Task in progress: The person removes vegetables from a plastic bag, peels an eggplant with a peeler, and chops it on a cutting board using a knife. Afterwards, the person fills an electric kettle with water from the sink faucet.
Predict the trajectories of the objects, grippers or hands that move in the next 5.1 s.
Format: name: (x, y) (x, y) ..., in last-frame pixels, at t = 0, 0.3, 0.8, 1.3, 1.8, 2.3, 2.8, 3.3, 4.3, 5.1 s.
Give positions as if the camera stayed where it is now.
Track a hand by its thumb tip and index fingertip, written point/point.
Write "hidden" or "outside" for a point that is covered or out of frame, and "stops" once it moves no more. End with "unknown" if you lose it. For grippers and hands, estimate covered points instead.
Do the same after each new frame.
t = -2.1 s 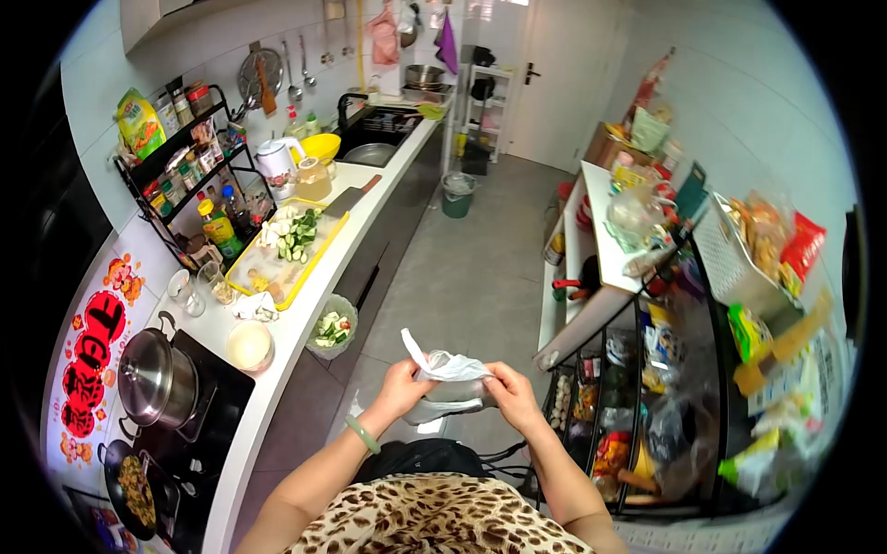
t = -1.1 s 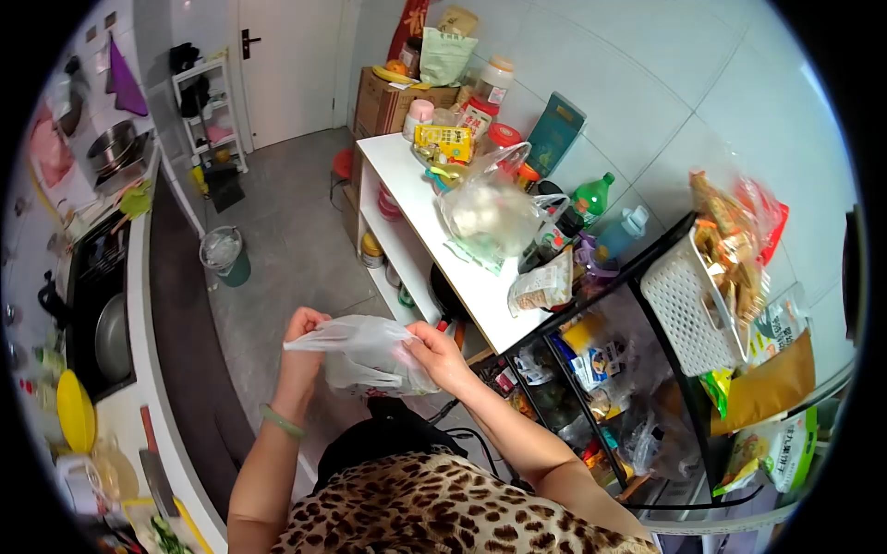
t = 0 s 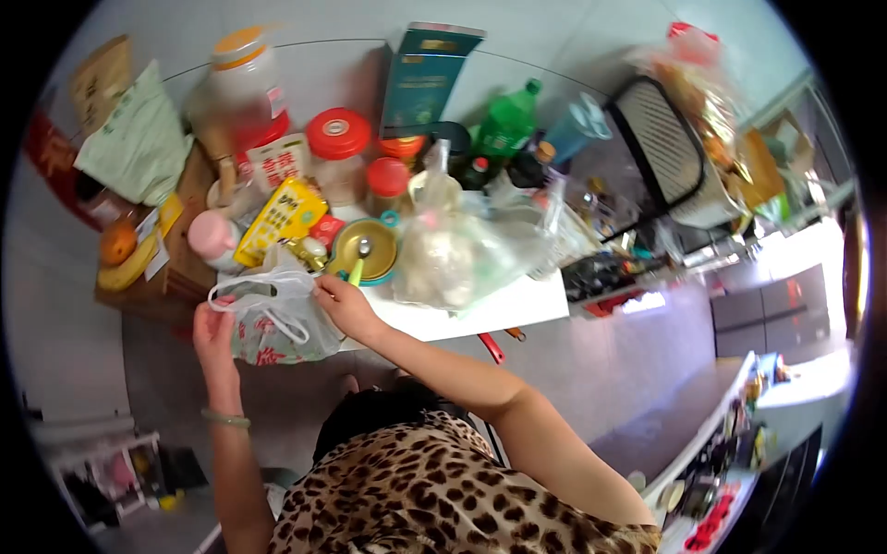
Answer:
white plastic bag with red print: (280, 316) (257, 315) (223, 313) (265, 319) (218, 330) (214, 317) (204, 316) (200, 322) (210, 319) (261, 317)
left hand: (229, 313)/(224, 302) (228, 296)/(223, 287) (279, 381)/(278, 347) (253, 340)/(246, 331) (161, 295)/(167, 276) (176, 319)/(179, 302) (169, 309)/(171, 292) (160, 318)/(160, 300) (168, 324)/(170, 305) (183, 318)/(185, 303)
right hand: (318, 297)/(313, 283) (299, 296)/(291, 270) (297, 347)/(265, 318) (381, 353)/(363, 349) (264, 305)/(265, 305) (275, 314)/(275, 302) (267, 317)/(279, 309) (262, 310)/(255, 290) (255, 312)/(265, 297) (262, 319)/(266, 311)

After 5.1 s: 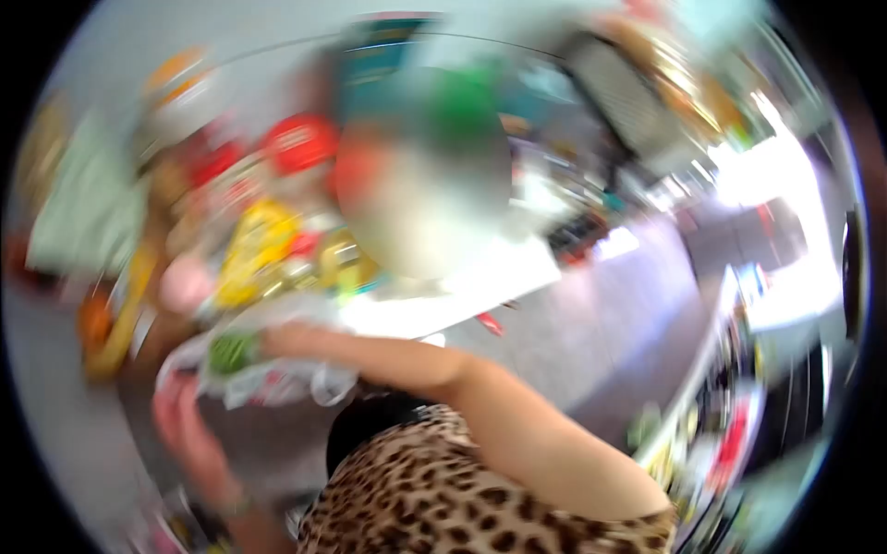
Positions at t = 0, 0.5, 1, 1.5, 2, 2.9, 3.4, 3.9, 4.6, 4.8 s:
white plastic bag with red print: (263, 360) (274, 357) (282, 354) (290, 386) (288, 390) (285, 388) (281, 382) (280, 378) stops

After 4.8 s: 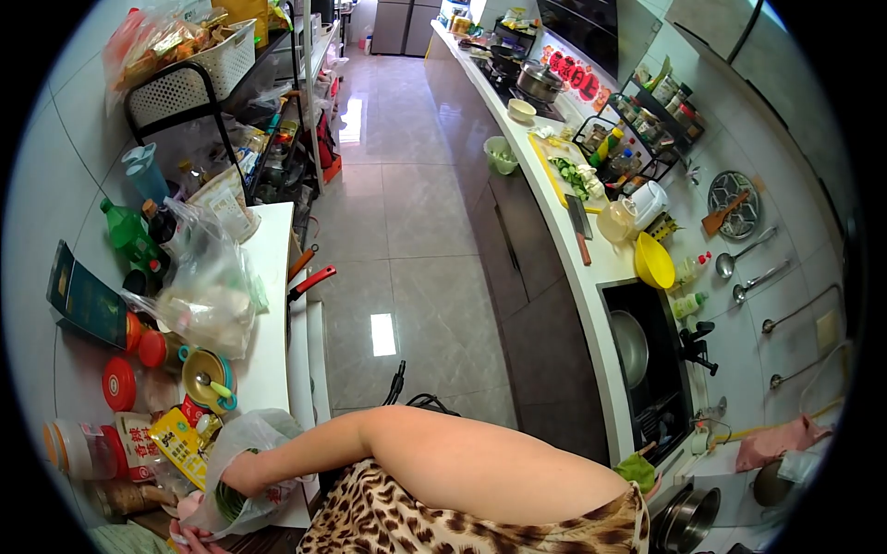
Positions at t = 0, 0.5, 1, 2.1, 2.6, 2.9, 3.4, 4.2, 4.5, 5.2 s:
white plastic bag with red print: (252, 471) (255, 466) (264, 457) hidden hidden hidden hidden hidden hidden (263, 444)
left hand: (185, 532)/(181, 523) (188, 533)/(173, 524) (173, 442)/(145, 451) (332, 90)/(325, 83) (394, 47)/(392, 42) (417, 27)/(415, 22) (458, 33)/(456, 28) (466, 40)/(463, 36) (447, 26)/(449, 30) (475, 53)/(479, 62)
right hand: (248, 488)/(240, 483) (247, 511)/(240, 507) (286, 415)/(265, 416) (425, 101)/(415, 103) (460, 74)/(456, 76) (465, 48)/(461, 50) (488, 49)/(488, 51) (488, 41)/(489, 44) (482, 43)/(484, 45) (459, 52)/(481, 52)

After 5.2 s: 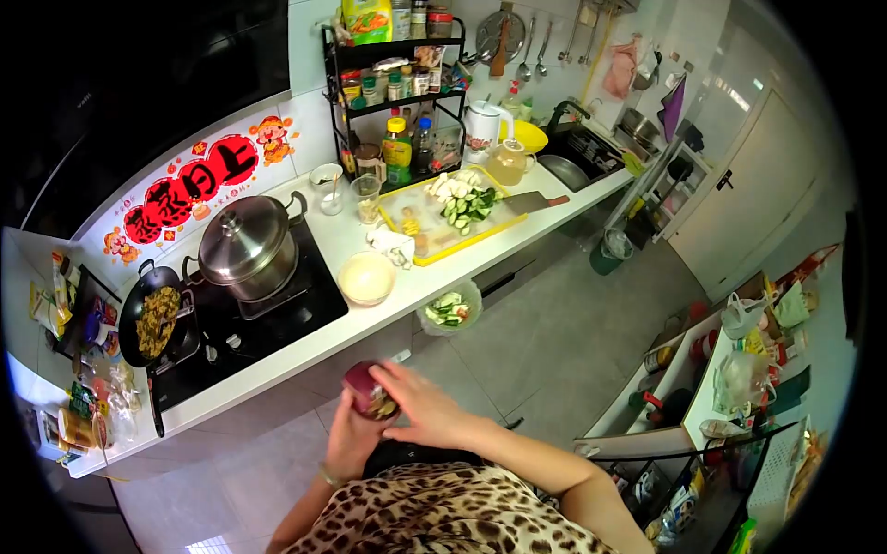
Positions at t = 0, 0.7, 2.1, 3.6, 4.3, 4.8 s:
round purple eggplant: (370, 389) (551, 257) (566, 196) (564, 196) (567, 197) (579, 211)
cleaver with wooden handle: (529, 202) (529, 202) (566, 174) (556, 185) (549, 191) (549, 186)
eggplant stem-end slice: hidden hidden hidden hidden (554, 183) (571, 194)
left hand: (346, 390)/(372, 372) (554, 253)/(540, 239) (574, 185)/(558, 200) (572, 188)/(555, 195) (576, 187)/(555, 201) (587, 207)/(565, 213)
right hand: (388, 431)/(377, 366) (569, 247)/(561, 247) (590, 167)/(587, 168) (575, 171)/(574, 173) (569, 179)/(570, 178) (575, 182)/(564, 175)

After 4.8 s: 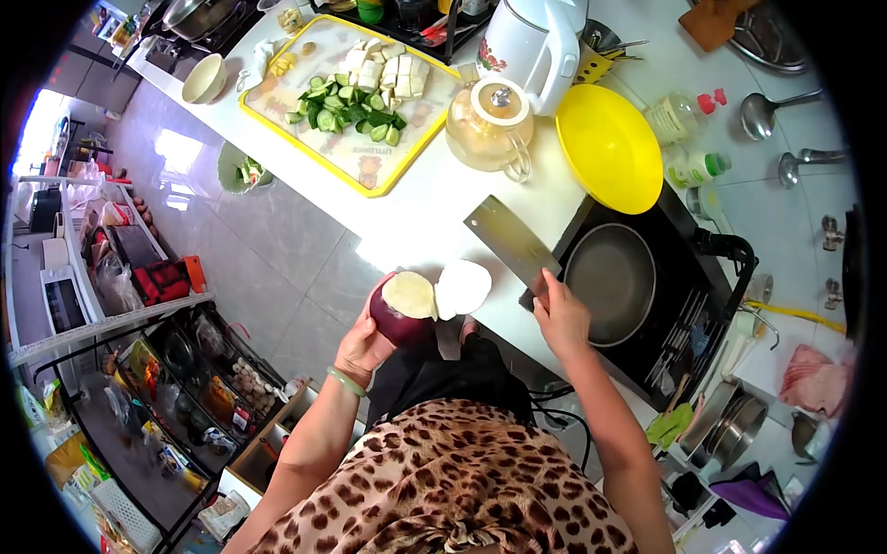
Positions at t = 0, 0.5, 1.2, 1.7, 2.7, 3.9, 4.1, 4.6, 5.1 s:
round purple eggplant: (405, 309) (442, 343) (560, 449) (572, 429) (626, 438) (620, 507) (626, 500) (615, 471) (592, 454)
pink vegetable peeler: hidden (694, 415) (694, 415) (694, 415) (694, 414) (635, 500) (630, 495) (619, 479) (591, 474)
eggplant stem-end slice: (463, 288) (490, 345) hidden hidden hidden hidden hidden hidden hidden
left hand: (373, 320)/(396, 277) (405, 347)/(446, 304) (549, 461)/(561, 424) (566, 445)/(560, 402) (619, 438)/(628, 420) (625, 507)/(627, 491) (628, 503)/(629, 487) (610, 470)/(618, 462) (586, 453)/(591, 445)
right hand: (539, 303)/(546, 272) (510, 349)/(515, 312) (611, 487)/(626, 472) (561, 458)/(596, 417) (697, 420)/(705, 406) (643, 529)/(653, 520) (638, 520)/(648, 511) (627, 497)/(636, 486) (602, 483)/(604, 472)

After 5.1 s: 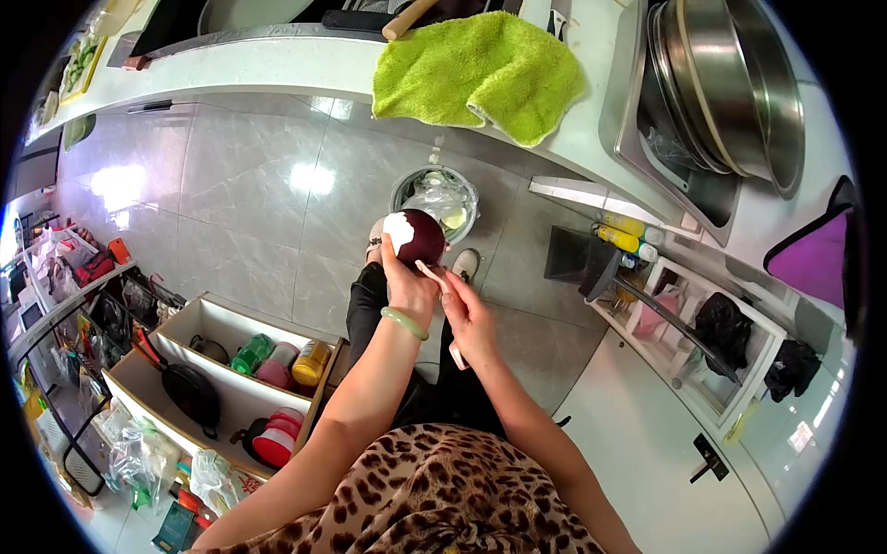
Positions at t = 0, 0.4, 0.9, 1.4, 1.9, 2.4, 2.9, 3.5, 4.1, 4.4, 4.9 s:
round purple eggplant: (413, 240) (410, 240) (408, 260) (372, 266) (379, 261) (406, 243) (395, 250) (394, 265) (392, 274) (387, 245) (383, 251)
pink vegetable peeler: (441, 287) (472, 289) (437, 243) (405, 242) (404, 273) (431, 294) (469, 277) (421, 241) (422, 241) (404, 271) (447, 251)
left hand: (383, 234)/(410, 223) (383, 233)/(412, 229) (377, 248)/(414, 246) (344, 253)/(378, 250) (353, 248)/(386, 242) (379, 232)/(411, 229) (364, 248)/(398, 239) (366, 255)/(404, 246) (364, 263)/(395, 253) (353, 239)/(390, 227) (355, 244)/(385, 233)
right hand: (445, 297)/(450, 273) (482, 293)/(475, 275) (434, 268)/(446, 226) (411, 258)/(415, 219) (409, 289)/(414, 250) (434, 314)/(446, 280) (473, 286)/(469, 272) (421, 255)/(439, 214) (428, 253)/(432, 229) (422, 305)/(428, 258) (455, 271)/(453, 236)

